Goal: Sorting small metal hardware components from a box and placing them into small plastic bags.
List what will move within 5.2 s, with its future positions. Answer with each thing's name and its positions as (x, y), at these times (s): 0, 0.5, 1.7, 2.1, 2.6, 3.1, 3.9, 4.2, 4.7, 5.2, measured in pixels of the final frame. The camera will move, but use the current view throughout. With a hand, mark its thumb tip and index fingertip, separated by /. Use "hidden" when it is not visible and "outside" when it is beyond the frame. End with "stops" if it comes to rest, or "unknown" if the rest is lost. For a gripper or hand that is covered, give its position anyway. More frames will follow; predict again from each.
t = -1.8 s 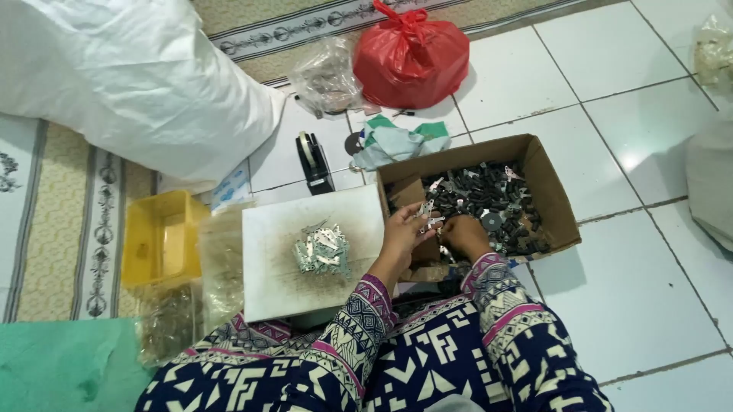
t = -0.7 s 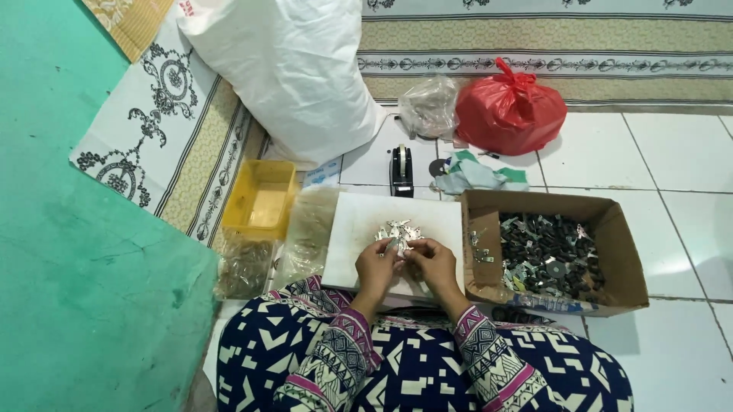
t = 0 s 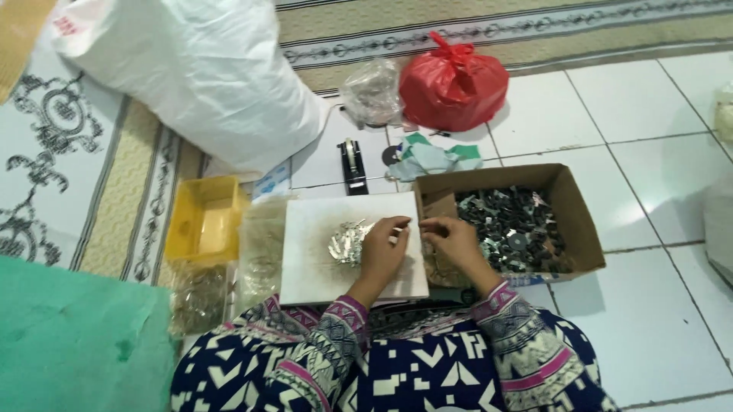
second bunch of silver metal plates: hidden hidden hidden hidden (477, 227) (464, 231) (464, 221) (471, 220) (463, 222) (453, 218)
left hand: (408, 230)/(410, 219) (475, 262)/(478, 262) (477, 250)/(484, 241) (474, 247)/(477, 246) (480, 225)/(473, 221) (465, 226)/(467, 222) (467, 219)/(463, 215) (478, 218)/(468, 212) (463, 216)/(455, 215) (461, 217)/(448, 213)
right hand: (424, 235)/(421, 221) (502, 275)/(498, 270) (491, 249)/(491, 248) (492, 249)/(490, 245) (511, 227)/(513, 215) (490, 244)/(483, 236) (484, 215)/(480, 214) (479, 237)/(479, 226) (469, 226)/(472, 224) (479, 204)/(478, 197)

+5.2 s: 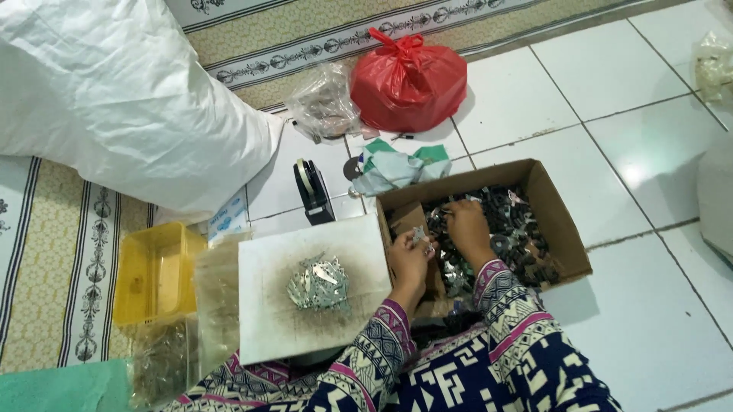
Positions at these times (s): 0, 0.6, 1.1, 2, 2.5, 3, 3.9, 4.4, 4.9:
second bunch of silver metal plates: (419, 238) (418, 241) (409, 262) (306, 285) hidden hidden hidden hidden hidden
left hand: (426, 238)/(414, 232) (421, 239)/(411, 233) (412, 266)/(405, 253) (304, 296)/(293, 285) (309, 286)/(307, 269) (439, 252)/(446, 245) (442, 222)/(434, 225) (446, 226)/(441, 229) (453, 228)/(445, 219)
right hand: (447, 217)/(445, 209) (439, 218)/(442, 210) (451, 236)/(462, 227) (318, 292)/(323, 281) (334, 284)/(330, 274) (478, 241)/(478, 233) (450, 215)/(454, 207) (459, 224)/(458, 225) (457, 216)/(462, 205)

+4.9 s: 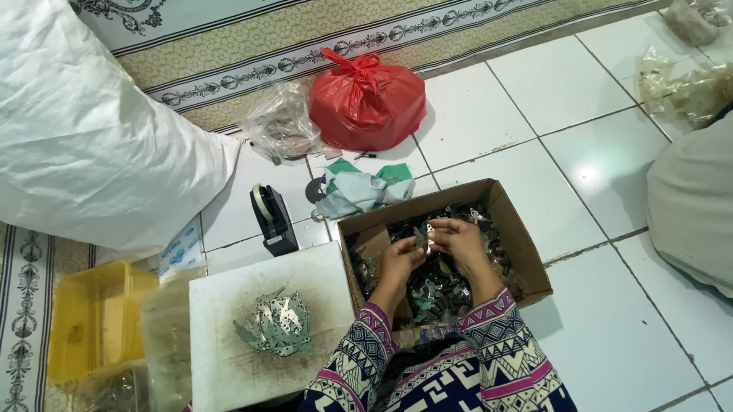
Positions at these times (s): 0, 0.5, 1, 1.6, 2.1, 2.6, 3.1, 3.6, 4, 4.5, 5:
small clear plastic bag: hidden hidden hidden hidden hidden hidden hidden (193, 339) (161, 367) (168, 408) (225, 401)
third bunch of silver metal plates: (425, 238) (397, 242) (396, 248) (339, 303) (281, 325) hidden hidden hidden hidden hidden hidden
left hand: (424, 248)/(416, 237) (408, 250)/(399, 238) (401, 257)/(394, 245) (339, 308)/(332, 293) (256, 348)/(248, 325) (227, 344)/(228, 324) (129, 373)/(128, 357) (198, 370)/(200, 359) (174, 369)/(167, 364) (161, 391)/(153, 375) (217, 404)/(210, 386)
right hand: (428, 235)/(432, 223) (424, 234)/(424, 226) (423, 228)/(428, 225) (340, 296)/(345, 276) (309, 319)/(306, 301) (326, 313)/(324, 297) (175, 356)/(166, 345) (199, 373)/(191, 363) (166, 366)/(172, 357) (164, 406)/(177, 378) (228, 391)/(227, 387)

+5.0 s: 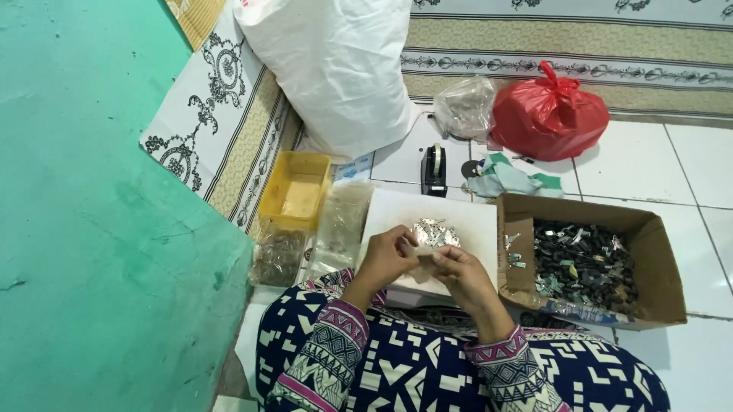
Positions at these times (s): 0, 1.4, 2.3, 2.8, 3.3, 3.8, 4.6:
small clear plastic bag: (424, 261) (417, 242) (415, 235) (418, 236) (415, 230) (413, 226) (415, 223)
fourth bunch of silver metal plates: hidden hidden (440, 236) (440, 235) (460, 213) (431, 212) (424, 215)
left hand: (417, 261)/(416, 247) (400, 267)/(411, 265) (414, 246)/(405, 232) (416, 246)/(413, 233) (413, 241)/(413, 224) (416, 234)/(410, 214) (422, 234)/(413, 208)
right hand: (431, 254)/(429, 253) (410, 253)/(439, 203) (432, 250)/(441, 229) (434, 250)/(442, 236) (453, 218)/(460, 213) (432, 220)/(433, 213) (429, 224)/(425, 216)

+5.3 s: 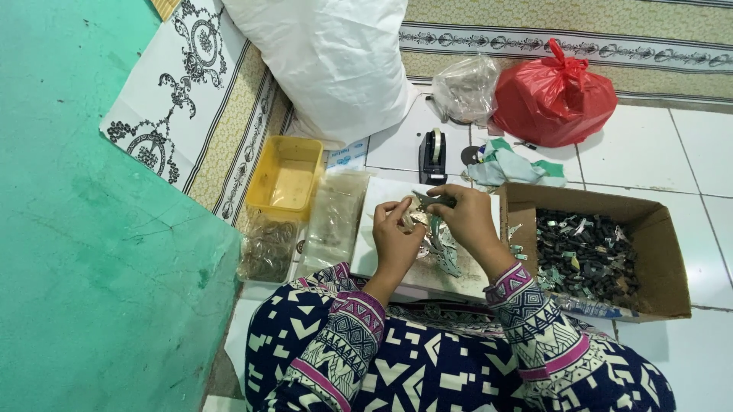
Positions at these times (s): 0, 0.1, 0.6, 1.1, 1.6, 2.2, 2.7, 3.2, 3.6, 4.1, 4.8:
small clear plastic bag: (415, 219) (416, 219) (411, 215) (414, 220) (401, 211) (418, 241) (418, 235) (426, 238) (424, 232) (414, 229) (416, 226)
fifth bunch of silver metal plates: hidden hidden hidden hidden hidden (435, 228) (440, 234) (448, 232) (460, 200) (418, 215) (413, 217)
left hand: (417, 229)/(409, 200) (419, 230)/(413, 201) (413, 226)/(404, 202) (409, 226)/(413, 206) (389, 218)/(390, 196) (404, 248)/(407, 227) (411, 247)/(414, 216) (416, 248)/(417, 221) (413, 239)/(411, 214) (415, 233)/(409, 209) (410, 232)/(407, 208)
right hand: (431, 206)/(431, 193) (430, 205)/(431, 191) (427, 218)/(421, 211) (415, 213)/(415, 204) (418, 197)/(415, 180) (425, 241)/(434, 219) (429, 249)/(436, 239) (433, 239)/(440, 230) (458, 204)/(467, 195) (422, 223)/(420, 208) (432, 242)/(422, 226)

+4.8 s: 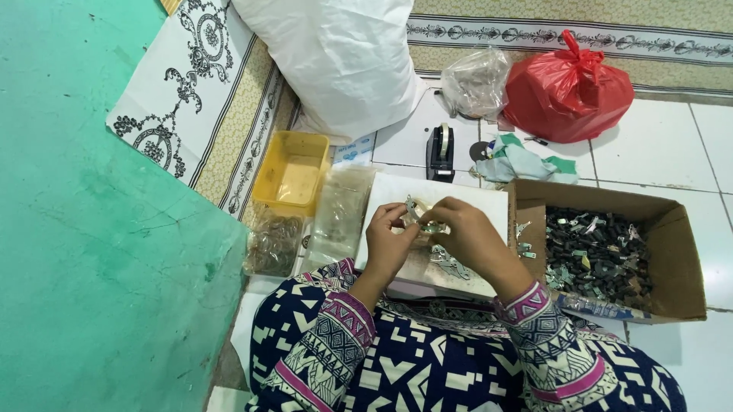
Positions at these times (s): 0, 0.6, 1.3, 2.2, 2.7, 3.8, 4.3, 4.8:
small clear plastic bag: (418, 222) (420, 221) (388, 207) (426, 215) (425, 216) (418, 222) (424, 224) (427, 226)
sixth bunch of silver metal plates: hidden hidden hidden (450, 221) (462, 185) hidden hidden hidden
left hand: (412, 228)/(410, 204) (401, 224)/(412, 201) (375, 213)/(382, 191) (420, 222)/(411, 204) (417, 215)/(400, 205) (412, 217)/(408, 207) (401, 205)/(413, 205) (395, 199)/(415, 208)
right hand: (433, 238)/(423, 222) (432, 198)/(432, 189) (422, 239)/(413, 224) (434, 236)/(429, 217) (444, 200)/(450, 169) (456, 245)/(457, 217) (440, 250)/(453, 222) (441, 249)/(450, 219)

